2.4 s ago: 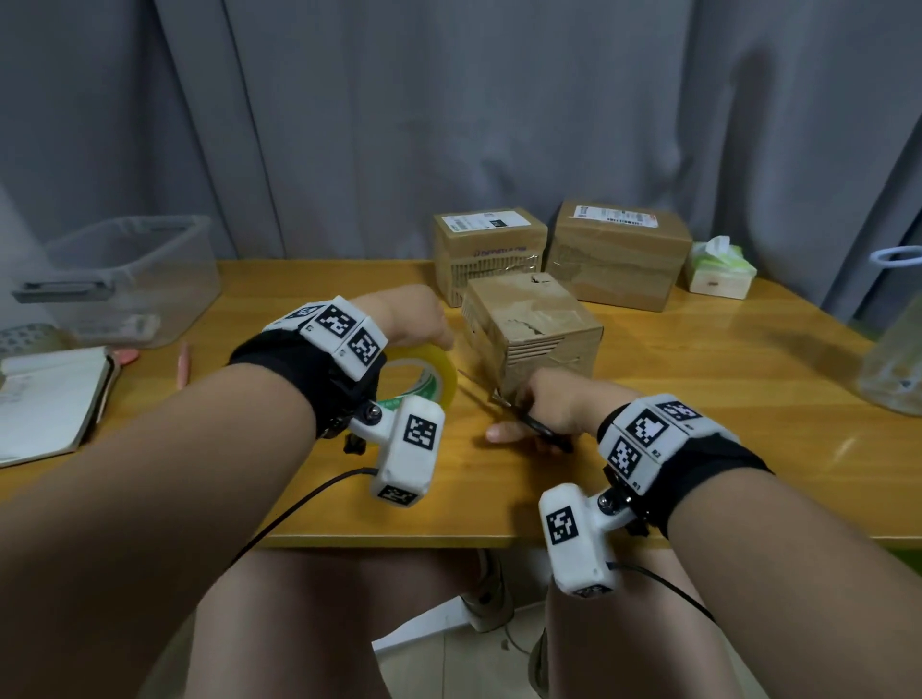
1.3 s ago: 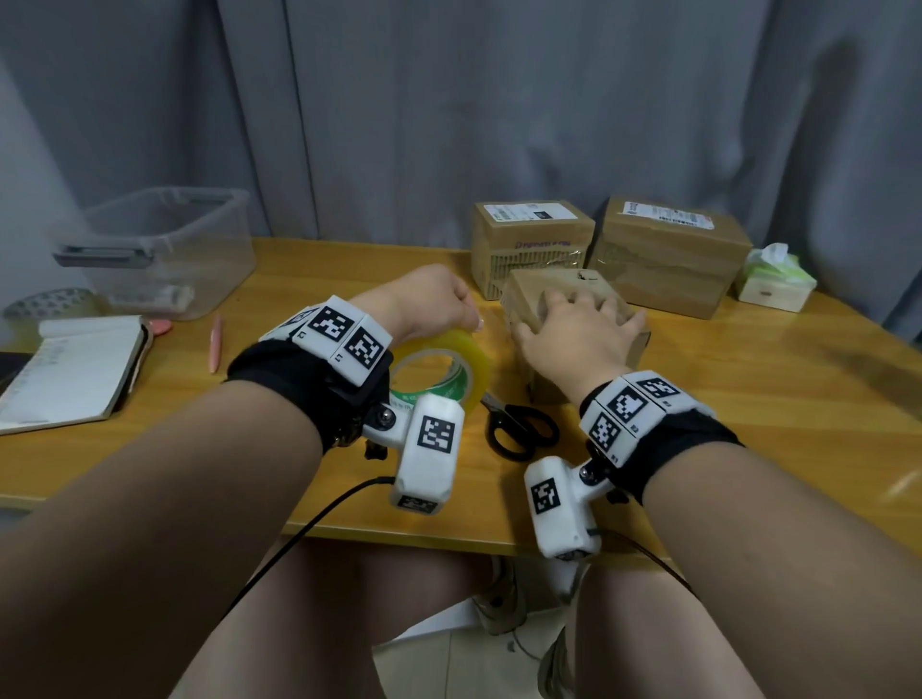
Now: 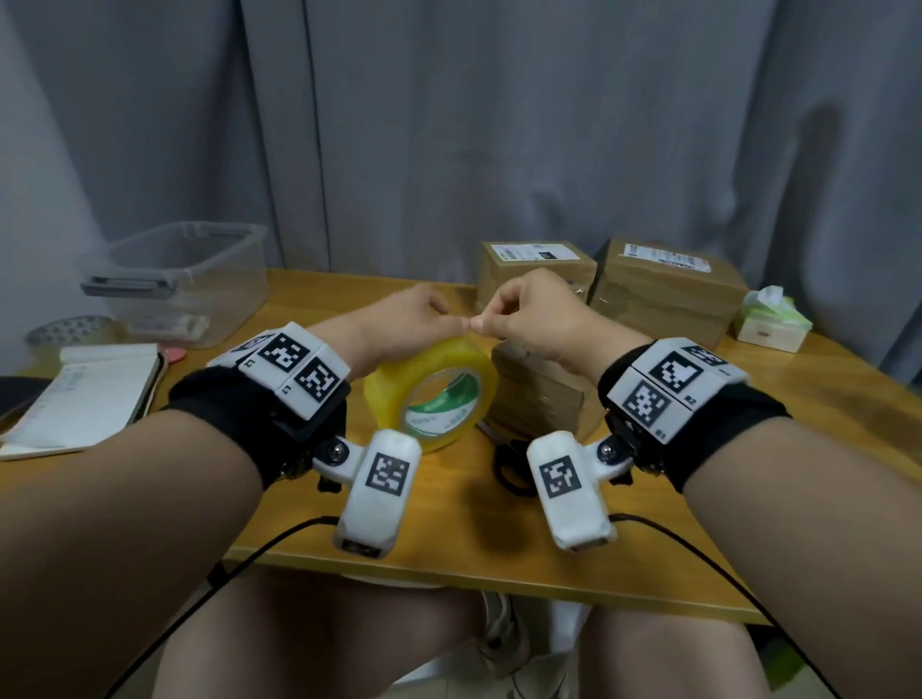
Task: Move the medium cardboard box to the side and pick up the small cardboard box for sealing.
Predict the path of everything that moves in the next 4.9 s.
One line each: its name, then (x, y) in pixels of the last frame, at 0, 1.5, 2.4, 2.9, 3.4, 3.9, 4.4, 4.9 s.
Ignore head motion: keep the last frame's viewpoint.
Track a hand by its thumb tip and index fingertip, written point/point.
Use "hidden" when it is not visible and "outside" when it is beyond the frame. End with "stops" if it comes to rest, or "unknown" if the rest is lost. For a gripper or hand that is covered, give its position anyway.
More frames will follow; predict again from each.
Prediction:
yellow packing tape roll: (432, 392) (457, 363) (462, 363) (451, 362) (437, 374) (434, 376) (441, 374) (446, 376)
small plain cardboard box: (542, 389) (542, 389) (542, 389) (565, 360) (576, 358) (579, 357) (580, 355) (583, 362)
left hand: (472, 319)/(459, 323) (498, 317)/(472, 333) (507, 323)/(481, 322) (484, 340)/(474, 301) (488, 353)/(479, 327) (479, 360)/(476, 338) (486, 346)/(479, 325) (489, 346)/(481, 328)
right hand: (470, 317)/(484, 329) (533, 299)/(552, 308) (531, 312)/(536, 299) (507, 321)/(506, 309) (525, 339)/(516, 310) (519, 344)/(533, 304) (536, 355)/(531, 304) (506, 378)/(516, 384)

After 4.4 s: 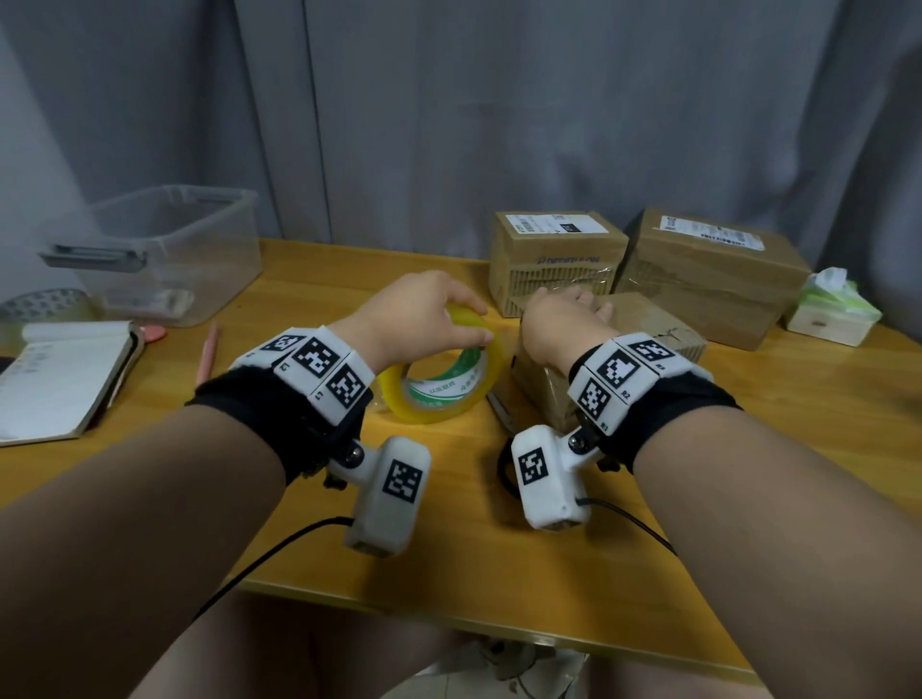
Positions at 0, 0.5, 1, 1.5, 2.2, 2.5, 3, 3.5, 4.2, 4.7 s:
yellow packing tape roll: (439, 366) (445, 373) (436, 383) (445, 382) (436, 391) (418, 397) (428, 381) (451, 373) (444, 375) (418, 389)
black-handled scissors: (509, 438) (509, 438) (547, 424) (610, 399) (542, 301) (542, 297) (559, 275) (596, 409) (545, 383) (516, 424)
small plain cardboard box: (605, 349) (612, 364) (612, 364) (612, 364) (610, 352) (610, 354) (581, 364) (611, 358) stops
left hand: (493, 335)/(486, 310) (497, 336)/(488, 314) (489, 343)/(479, 317) (501, 353)/(480, 331) (501, 354)/(492, 343) (475, 373)/(463, 365) (495, 322)/(459, 347) (491, 341)/(469, 333) (478, 337)/(459, 331) (465, 329)/(464, 326)
right hand: (553, 345)/(549, 285) (516, 375)/(527, 383) (559, 426)/(565, 420) (562, 407)/(590, 424) (539, 345)/(551, 301) (540, 339)/(552, 300) (518, 284)/(562, 280) (533, 383)/(571, 442) (495, 370)/(533, 408) (505, 457)/(543, 457)

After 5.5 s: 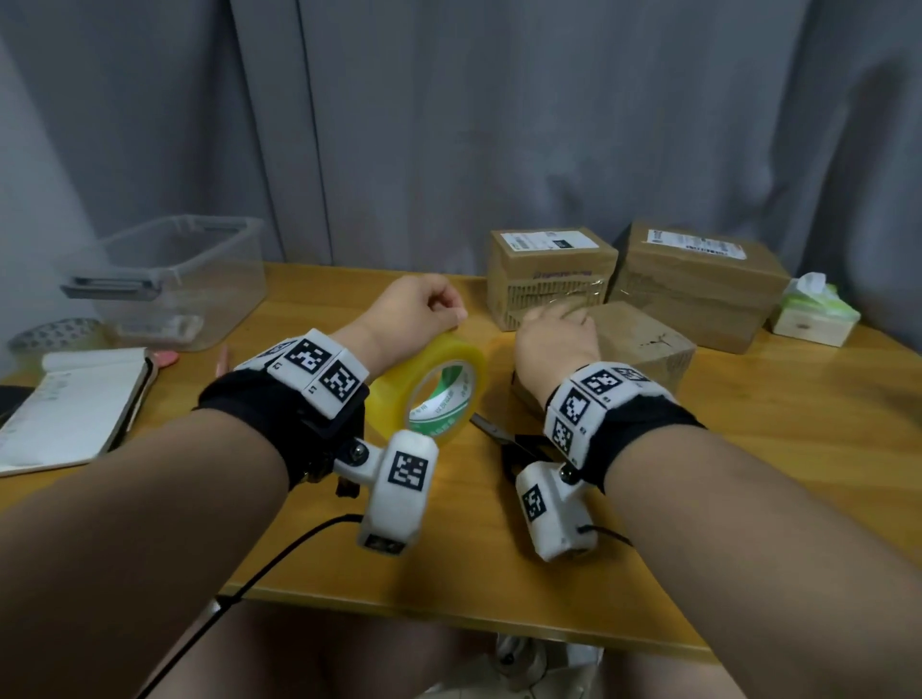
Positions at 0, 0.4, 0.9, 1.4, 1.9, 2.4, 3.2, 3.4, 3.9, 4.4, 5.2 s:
yellow packing tape roll: (429, 388) (426, 394) (431, 397) (462, 326) (435, 354) (437, 346) (437, 346) (437, 346) (437, 346) (437, 346) (459, 306)
small plain cardboard box: (608, 355) (597, 372) (597, 372) (608, 354) (594, 371) (602, 372) (643, 391) (637, 386) (613, 379) stops
left hand: (463, 308)/(460, 311) (463, 309)/(461, 310) (468, 320)/(439, 337) (477, 290)/(435, 300) (499, 336)/(464, 324) (574, 314)/(569, 302) (616, 369)/(619, 371) (606, 337)/(594, 337) (560, 340)/(560, 348) (536, 333)/(540, 341) (461, 288)/(456, 294)
right hand: (539, 351)/(553, 308) (465, 319)/(467, 313) (478, 311)/(489, 321) (551, 351)/(563, 301) (614, 298)/(606, 301) (668, 334)/(662, 319) (638, 341)/(667, 331) (636, 338)/(648, 329) (628, 340)/(641, 336) (584, 340)/(636, 328) (590, 322)/(641, 326)

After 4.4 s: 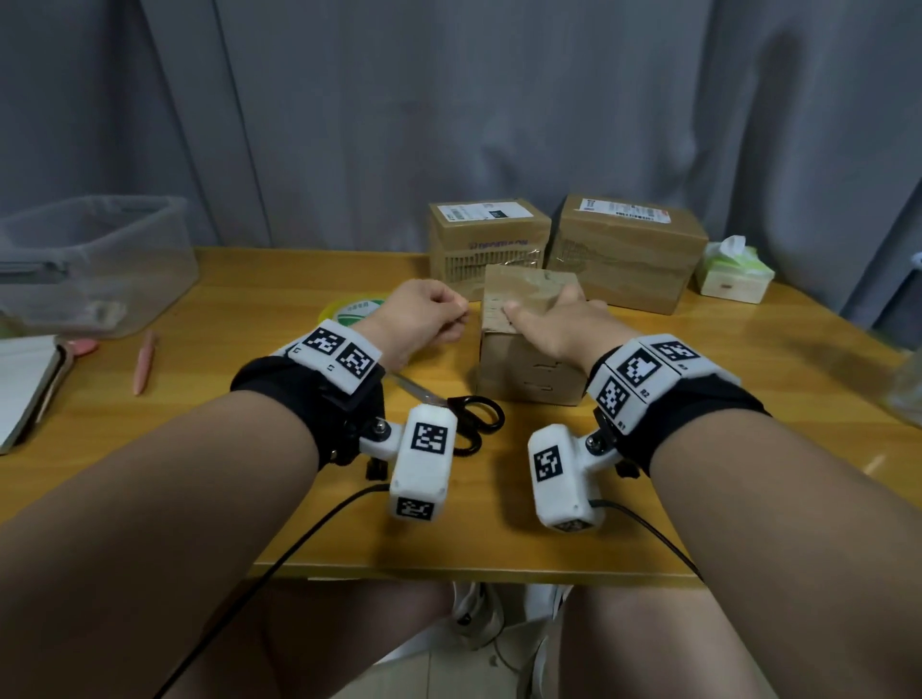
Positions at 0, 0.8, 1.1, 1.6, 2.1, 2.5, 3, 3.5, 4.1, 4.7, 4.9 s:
yellow packing tape roll: (356, 314) (383, 273) (396, 285) (404, 302) (400, 279) (362, 315) (405, 334) (420, 347) (433, 349) (385, 349) (384, 349)
left hand: (464, 298)/(468, 305) (384, 255)/(381, 261) (388, 235)/(382, 266) (420, 243)/(403, 272) (394, 194)/(378, 253) (417, 251)/(358, 284) (471, 290)/(404, 300) (480, 310)/(417, 312) (486, 300)/(436, 306) (448, 296)/(405, 310) (448, 303)/(404, 316)
right hand: (510, 302)/(563, 291) (514, 283)/(567, 288) (454, 198)/(476, 255) (430, 244)/(449, 253) (474, 227)/(477, 255) (494, 223)/(516, 241) (529, 273)/(552, 281) (540, 294)/(564, 276) (480, 288)/(522, 282) (496, 298)/(526, 278) (488, 308)/(527, 280)

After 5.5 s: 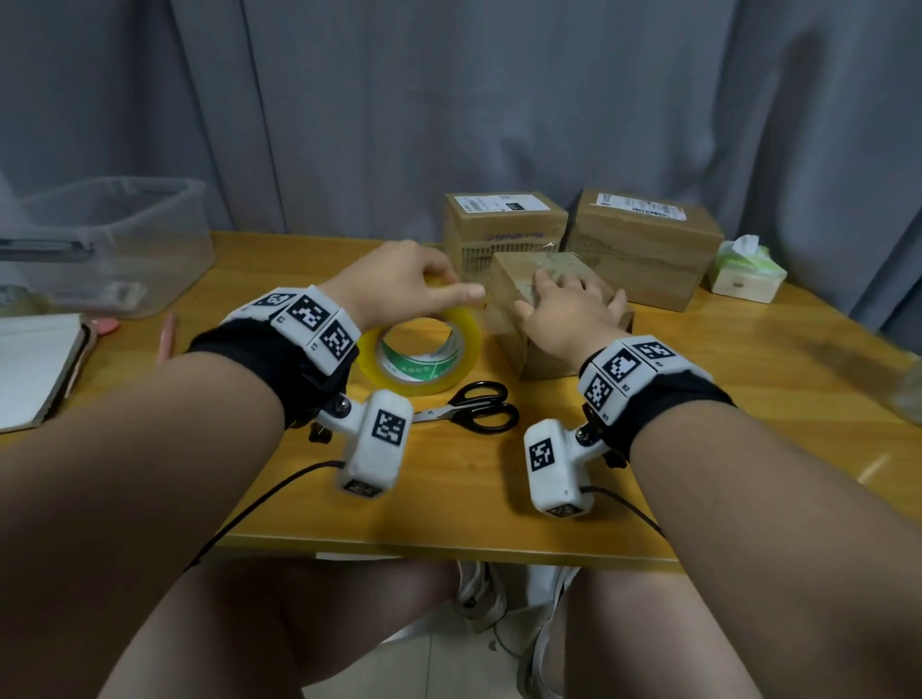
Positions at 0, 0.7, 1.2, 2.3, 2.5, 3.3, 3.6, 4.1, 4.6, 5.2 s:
yellow packing tape roll: (421, 344) (433, 346) (436, 345) (446, 348) (440, 350) (441, 356) (451, 354) (430, 355) (407, 358) (422, 353)
black-handled scissors: (464, 409) (464, 409) (462, 414) (512, 425) (512, 422) (660, 396) (657, 395) (562, 279) (514, 272) (532, 268)
small plain cardboard box: (552, 314) (552, 314) (552, 314) (552, 314) (552, 314) (552, 314) (552, 314) (536, 311) (519, 318) (531, 313)
left hand: (480, 288)/(451, 293) (492, 321)/(480, 288) (490, 323)/(478, 297) (499, 300)/(475, 301) (493, 289)/(472, 298) (489, 297)/(504, 292) (489, 292)/(511, 288) (498, 328)/(476, 302) (468, 336)/(464, 324) (468, 306)/(442, 325)
right hand: (520, 300)/(542, 267) (522, 301)/(546, 272) (468, 416)/(455, 390) (496, 386)/(533, 403) (465, 432)/(511, 420) (617, 408)/(619, 413) (615, 395)/(600, 405) (536, 299)/(554, 277) (511, 303)/(531, 274) (505, 295)/(542, 273)

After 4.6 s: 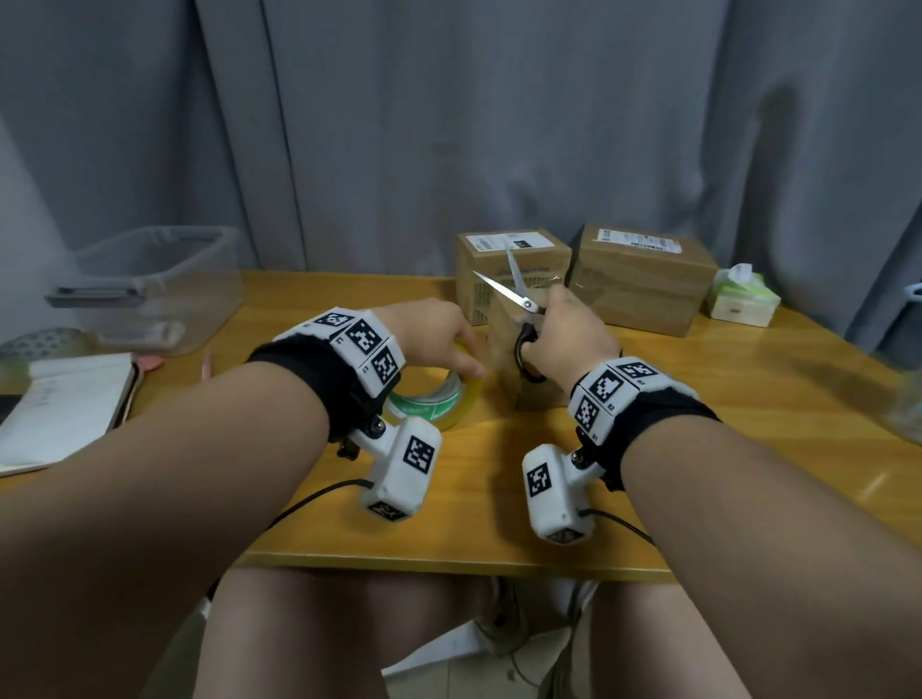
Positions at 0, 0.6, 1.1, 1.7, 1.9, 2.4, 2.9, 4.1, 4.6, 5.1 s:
yellow packing tape roll: (431, 388) (444, 383) (455, 380) (456, 373) (454, 373) (432, 380) (422, 384) (578, 408) stops
black-handled scissors: (529, 311) (544, 307) (598, 453) (548, 408) (553, 410) (524, 428) (546, 459) stops
small plain cardboard box: (533, 350) (543, 344) (554, 340) (554, 340) (554, 340) (554, 340) (550, 341) (562, 315) stops
left hand: (487, 367)/(481, 355) (485, 339)/(462, 357) (479, 338)/(461, 347) (491, 354)/(473, 351) (490, 357)/(467, 351) (468, 345)/(453, 348) (460, 336)/(456, 337) (533, 293)/(530, 303) (530, 319)/(525, 320) (546, 318)/(551, 320)
right hand: (524, 335)/(542, 309) (519, 329)/(551, 307) (533, 407)/(559, 458) (499, 377)/(521, 424) (500, 387)/(530, 437) (512, 457)/(543, 436) (517, 327)/(533, 308) (549, 335)/(562, 339) (560, 339)/(576, 338) (556, 338)/(568, 344)

